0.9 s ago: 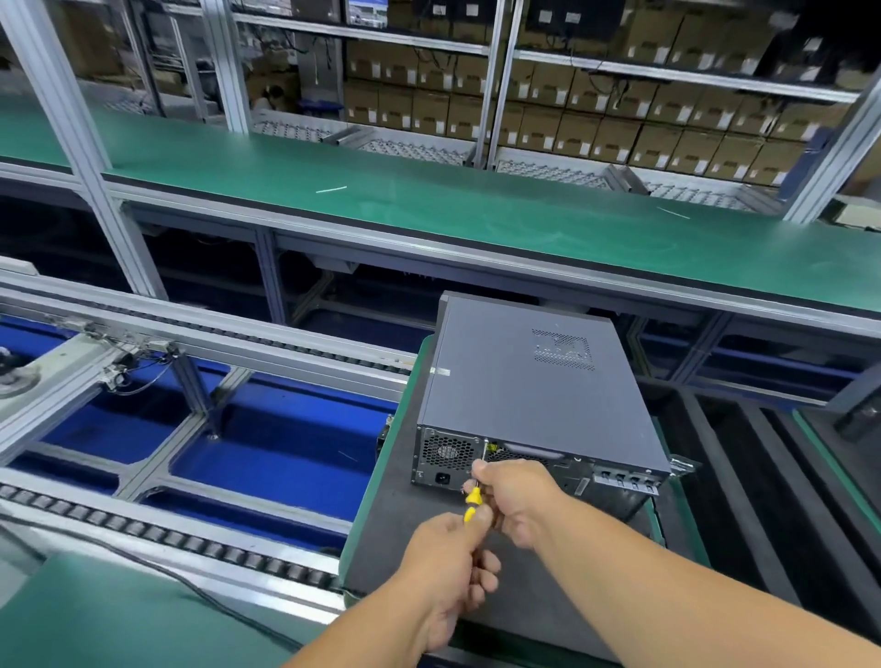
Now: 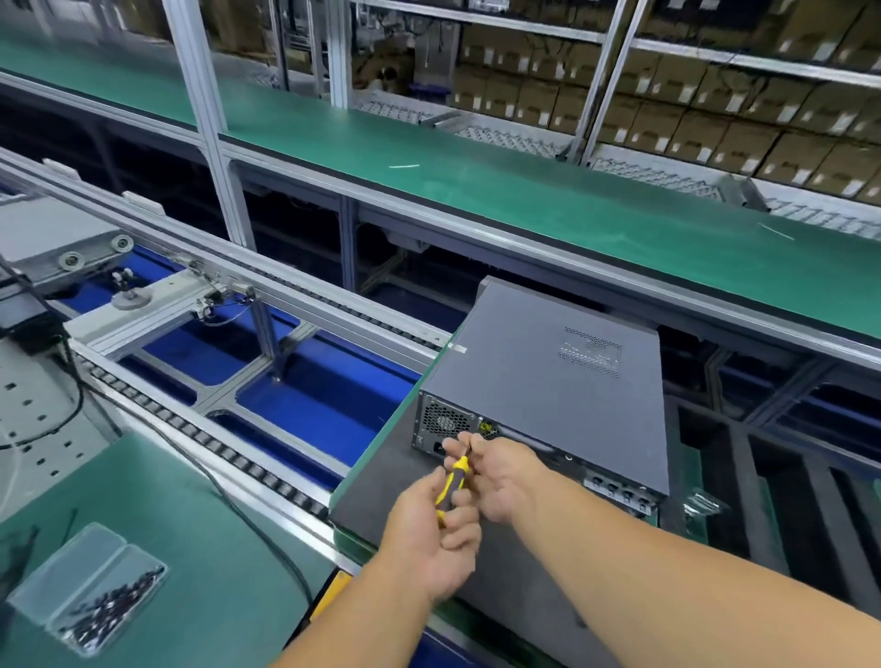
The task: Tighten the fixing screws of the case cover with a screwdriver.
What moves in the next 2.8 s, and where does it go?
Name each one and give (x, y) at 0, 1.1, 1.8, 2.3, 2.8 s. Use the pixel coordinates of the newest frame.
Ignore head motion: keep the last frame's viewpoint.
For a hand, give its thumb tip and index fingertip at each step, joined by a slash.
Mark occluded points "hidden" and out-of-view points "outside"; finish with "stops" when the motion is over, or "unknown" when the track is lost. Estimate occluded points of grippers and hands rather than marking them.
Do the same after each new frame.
yellow and black screwdriver: (456, 479) (453, 474) (461, 464) (468, 475) (458, 461)
left hand: (453, 473)/(466, 475) (458, 463)/(459, 459) (464, 469)/(465, 459) (468, 463)/(479, 465) (468, 457)/(473, 462)
right hand: (472, 444)/(456, 441) (471, 440)/(452, 437) (539, 409)/(528, 397) (547, 427)/(547, 387) (545, 424)/(548, 386)

